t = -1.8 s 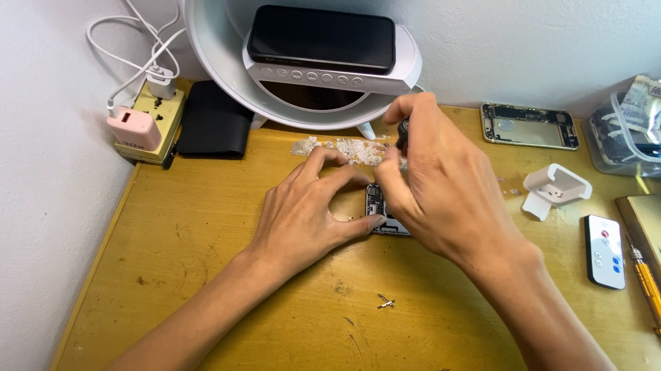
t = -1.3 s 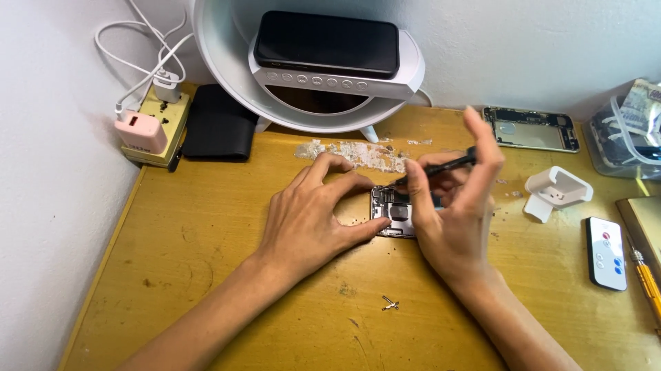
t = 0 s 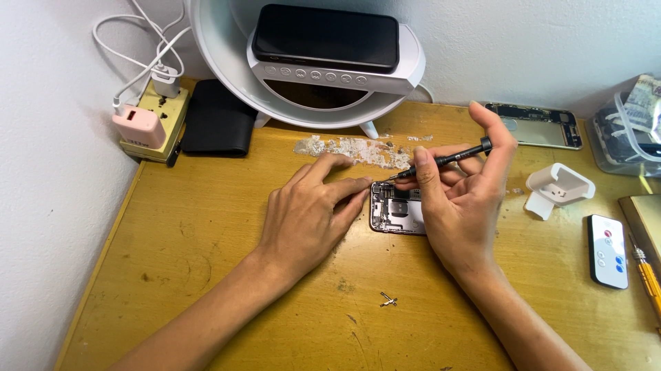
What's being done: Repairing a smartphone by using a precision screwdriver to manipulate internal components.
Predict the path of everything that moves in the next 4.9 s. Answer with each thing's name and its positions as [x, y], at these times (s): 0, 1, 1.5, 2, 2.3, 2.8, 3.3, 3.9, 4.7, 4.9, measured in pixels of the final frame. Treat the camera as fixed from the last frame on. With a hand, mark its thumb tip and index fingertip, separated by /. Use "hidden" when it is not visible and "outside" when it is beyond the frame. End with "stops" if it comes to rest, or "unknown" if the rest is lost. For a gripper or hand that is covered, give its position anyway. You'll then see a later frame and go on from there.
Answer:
black precision screwdriver: [442, 162] [501, 174] [484, 171] [483, 172] [481, 171] [476, 172] [455, 173] [458, 171] stops
left hand: [368, 195]/[368, 183] [386, 214]/[378, 182] stops
right hand: [418, 152]/[471, 111] [467, 162]/[537, 140] [450, 165]/[502, 134] [450, 165]/[501, 136] [448, 165]/[499, 135] [444, 162]/[494, 135] [426, 170]/[465, 143] [440, 176]/[468, 138] [446, 168]/[468, 126] [435, 168]/[467, 126]

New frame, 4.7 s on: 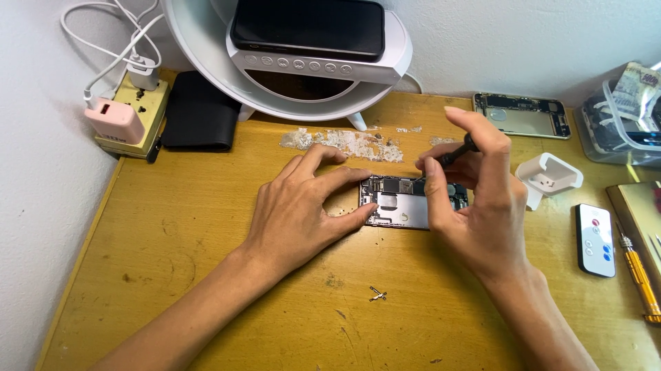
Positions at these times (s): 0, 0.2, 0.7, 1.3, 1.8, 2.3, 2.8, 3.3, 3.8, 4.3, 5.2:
black precision screwdriver: [448, 159] [447, 161] [456, 159] [416, 172] [415, 175] [475, 159] [499, 159] [491, 160] [473, 163] [477, 160] [480, 161]
left hand: [374, 209]/[366, 175] [373, 209]/[365, 175] [374, 209]/[366, 177] [376, 209]/[359, 149] [378, 210]/[370, 164] stops
right hand: [433, 159]/[454, 115] [422, 159]/[454, 115] [437, 161]/[470, 114] [400, 177]/[429, 174] [399, 178]/[426, 175] [447, 150]/[495, 136] [475, 143]/[505, 132] [466, 141]/[483, 127] [491, 134]/[486, 98] [482, 142]/[493, 98] [501, 153]/[498, 99]

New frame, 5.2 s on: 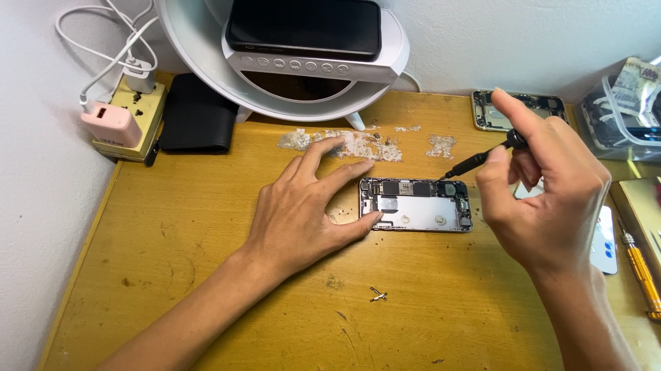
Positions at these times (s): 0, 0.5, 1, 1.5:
black precision screwdriver: [479, 159] [483, 155] [423, 173] [424, 172]
right hand: [501, 150]/[496, 96] [459, 148]/[499, 102] [404, 179]/[436, 173] [405, 178]/[436, 175]

